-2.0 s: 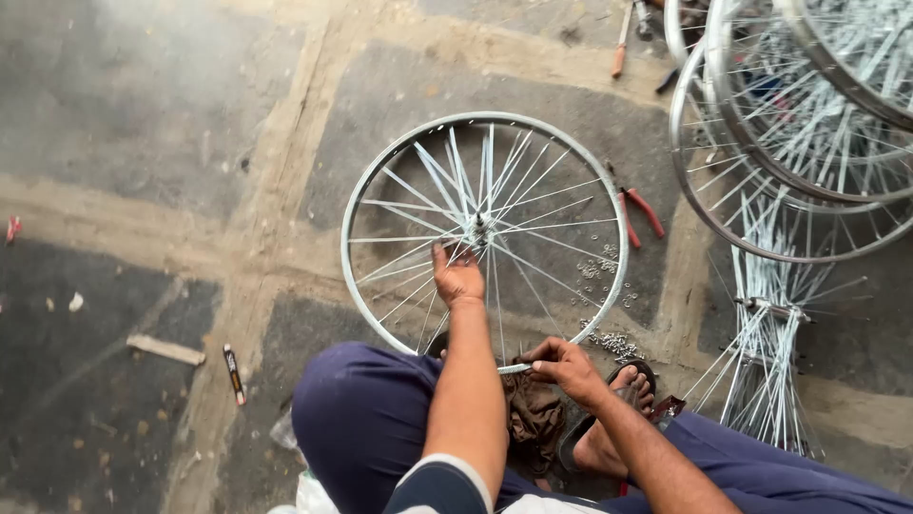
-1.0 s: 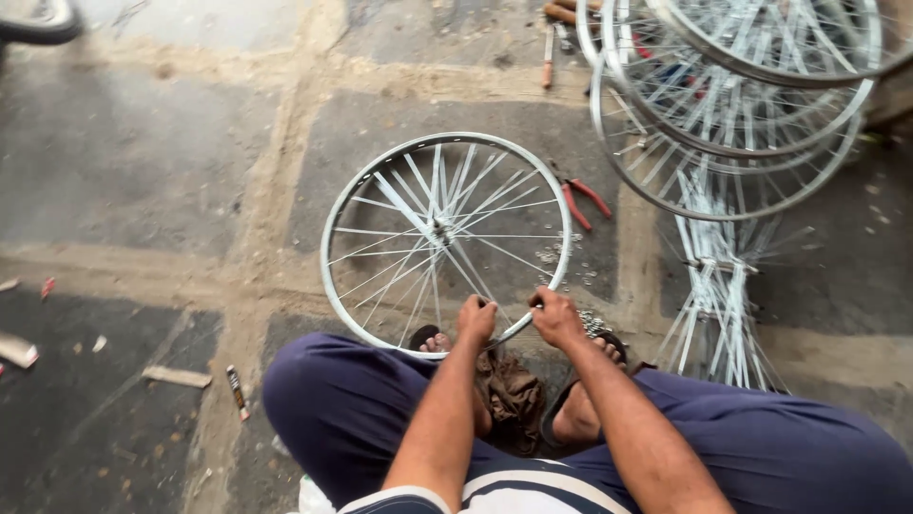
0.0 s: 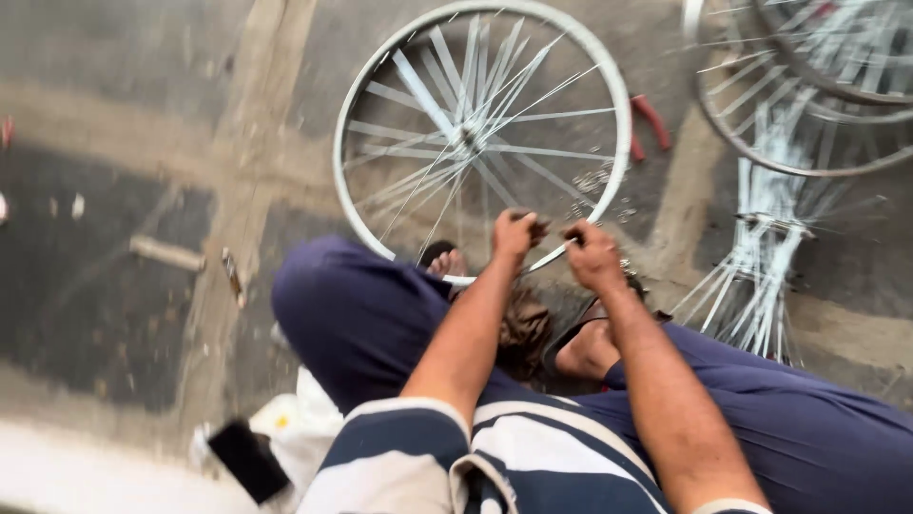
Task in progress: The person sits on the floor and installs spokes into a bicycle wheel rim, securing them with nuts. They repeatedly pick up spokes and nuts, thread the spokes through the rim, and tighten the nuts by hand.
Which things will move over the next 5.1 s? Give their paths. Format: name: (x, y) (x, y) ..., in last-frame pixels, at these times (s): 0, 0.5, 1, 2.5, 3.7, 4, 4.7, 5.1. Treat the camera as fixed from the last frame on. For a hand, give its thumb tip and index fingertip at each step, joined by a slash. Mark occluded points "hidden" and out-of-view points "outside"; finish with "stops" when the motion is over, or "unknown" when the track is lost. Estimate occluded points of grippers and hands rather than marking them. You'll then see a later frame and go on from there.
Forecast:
silver bicycle wheel with hub and partly laced spokes: (478, 141) (482, 133) (472, 136) (476, 138) (467, 151) stops
left hand: (533, 214)/(533, 213) (553, 209)/(555, 209) (576, 236)/(571, 235) (571, 221)/(570, 225) (573, 243)/(569, 243) stops
right hand: (571, 243)/(568, 233) (571, 242)/(568, 235) (574, 240)/(576, 229) (600, 237)/(601, 229) (581, 258)/(585, 249) stops

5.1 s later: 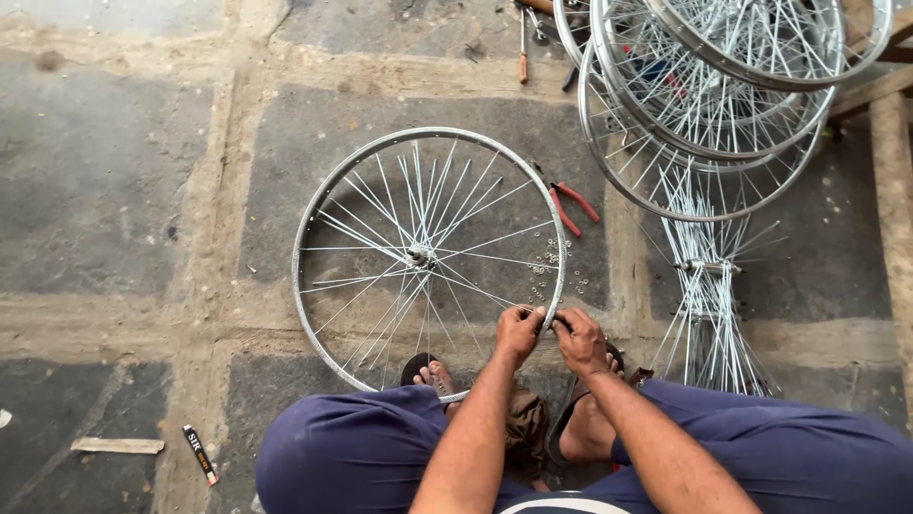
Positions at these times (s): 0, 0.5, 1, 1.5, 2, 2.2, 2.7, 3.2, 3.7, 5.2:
silver bicycle wheel with hub and partly laced spokes: (427, 261) (429, 254) (427, 256) (426, 252) (426, 252) (425, 251) (425, 247) (425, 244) (422, 242) (417, 261)
left hand: (543, 311)/(542, 317) (536, 302)/(537, 317) (534, 297)/(542, 317) (534, 295)/(543, 316) (534, 294)/(542, 314) (538, 300)/(543, 312) (542, 311)/(544, 307) (548, 310)/(543, 313) (544, 315)/(542, 315) (524, 302)/(507, 297)
right hand: (555, 324)/(555, 316) (554, 323)/(557, 313) (556, 323)/(556, 315) (555, 319)/(555, 314) (555, 319)/(555, 312) (554, 319)/(554, 313) (553, 315)/(552, 308) (558, 276)/(561, 268) (538, 259)/(542, 256) (553, 305)/(556, 308)

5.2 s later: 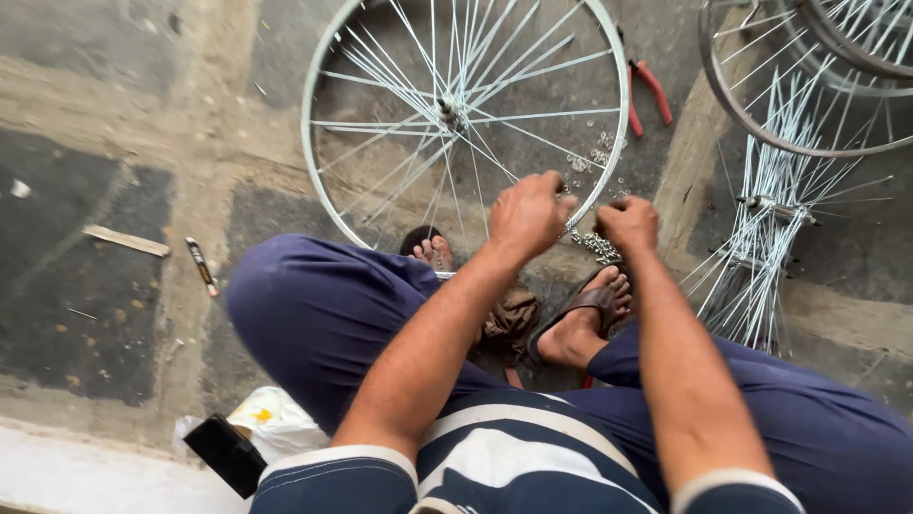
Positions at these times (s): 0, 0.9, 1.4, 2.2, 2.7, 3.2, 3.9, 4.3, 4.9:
silver bicycle wheel with hub and partly laced spokes: (459, 117) (481, 124) (481, 124) (485, 110) (473, 100) (457, 106) (464, 110) (473, 114) (473, 114)
left hand: (573, 199)/(555, 188) (583, 219)/(583, 213) (577, 227)/(583, 220) (570, 206)/(546, 187) (573, 211)/(564, 205) (577, 205)/(565, 206) (582, 199)/(576, 196) (585, 206)/(567, 200) (584, 201)/(564, 198)
right hand: (601, 209)/(603, 212) (594, 233)/(592, 219) (589, 241)/(591, 230) (577, 250)/(577, 240) (584, 239)/(587, 228) (583, 232)/(596, 233) (594, 233)/(597, 223) (587, 240)/(593, 231) (586, 236)/(591, 227)

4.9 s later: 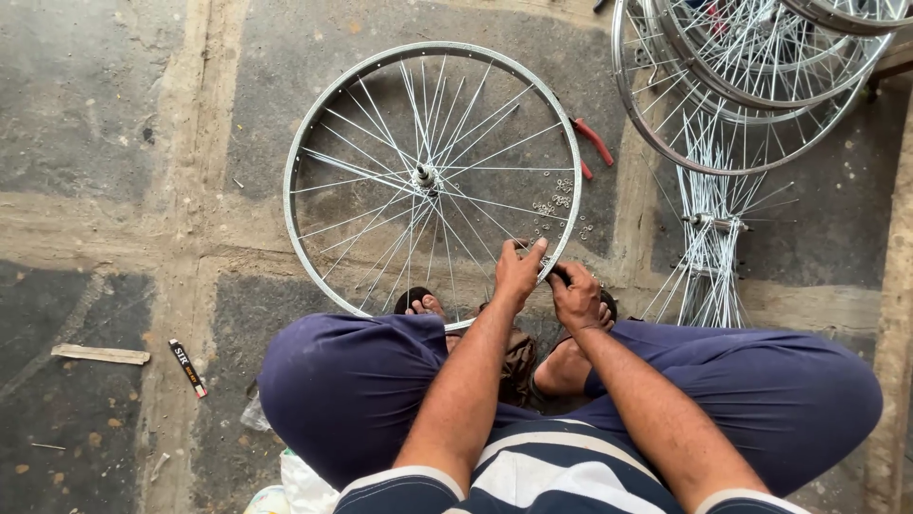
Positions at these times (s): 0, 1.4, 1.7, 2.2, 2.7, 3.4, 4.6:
left hand: (543, 241)/(525, 243) (540, 244)/(529, 246) (538, 255)/(535, 261) (543, 251)/(536, 257) stops

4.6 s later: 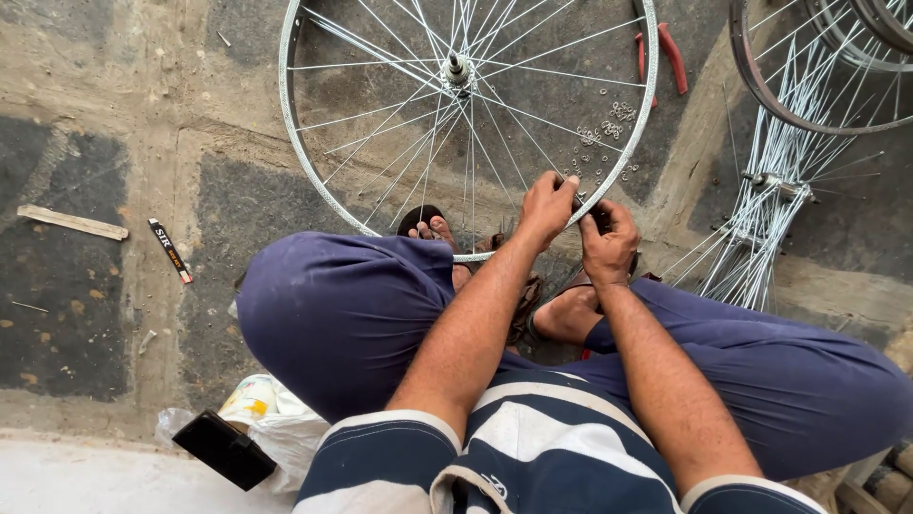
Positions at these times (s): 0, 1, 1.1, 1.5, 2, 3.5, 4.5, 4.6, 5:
silver bicycle wheel with hub and partly laced spokes: (465, 77) (453, 64) (454, 69) (455, 75) (450, 79) (432, 92) outside outside (566, 33)
left hand: (573, 178)/(566, 190) (575, 209)/(583, 184) (576, 204)/(583, 183) (565, 212)/(578, 190) (558, 211)/(575, 194) (562, 223)/(544, 187) outside outside outside
right hand: (586, 213)/(597, 203) (586, 208)/(590, 199) (593, 205)/(602, 188) (614, 169)/(618, 156) (613, 173)/(620, 157) (610, 151)/(614, 137) (830, 58)/(856, 38) (800, 60)/(822, 44) (568, 114)/(574, 77)

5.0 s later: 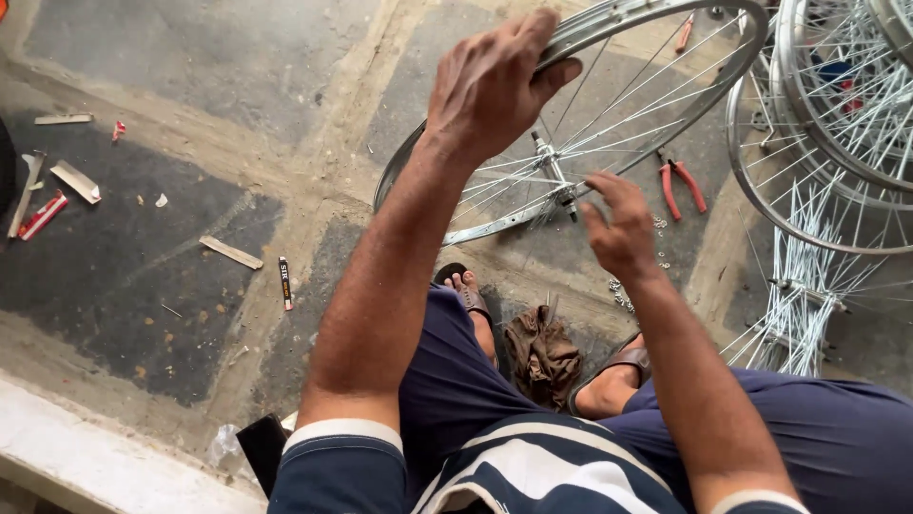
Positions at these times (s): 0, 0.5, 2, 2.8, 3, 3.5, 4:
silver bicycle wheel with hub and partly laced spokes: (564, 136) (560, 149) (567, 110) (542, 111) (524, 128) (519, 152) (510, 161)
left hand: (581, 65)/(548, 41) (590, 102)/(566, 54) (515, 203)/(518, 179) (532, 144)/(532, 144) (521, 154)/(517, 157) (505, 151)/(505, 147) (487, 153)/(492, 114)
right hand: (585, 203)/(588, 179) (526, 203)/(526, 184) (545, 202)/(552, 193) (556, 197)/(565, 191) (568, 195)/(574, 189) (572, 244)/(583, 240) (525, 268)/(540, 261)

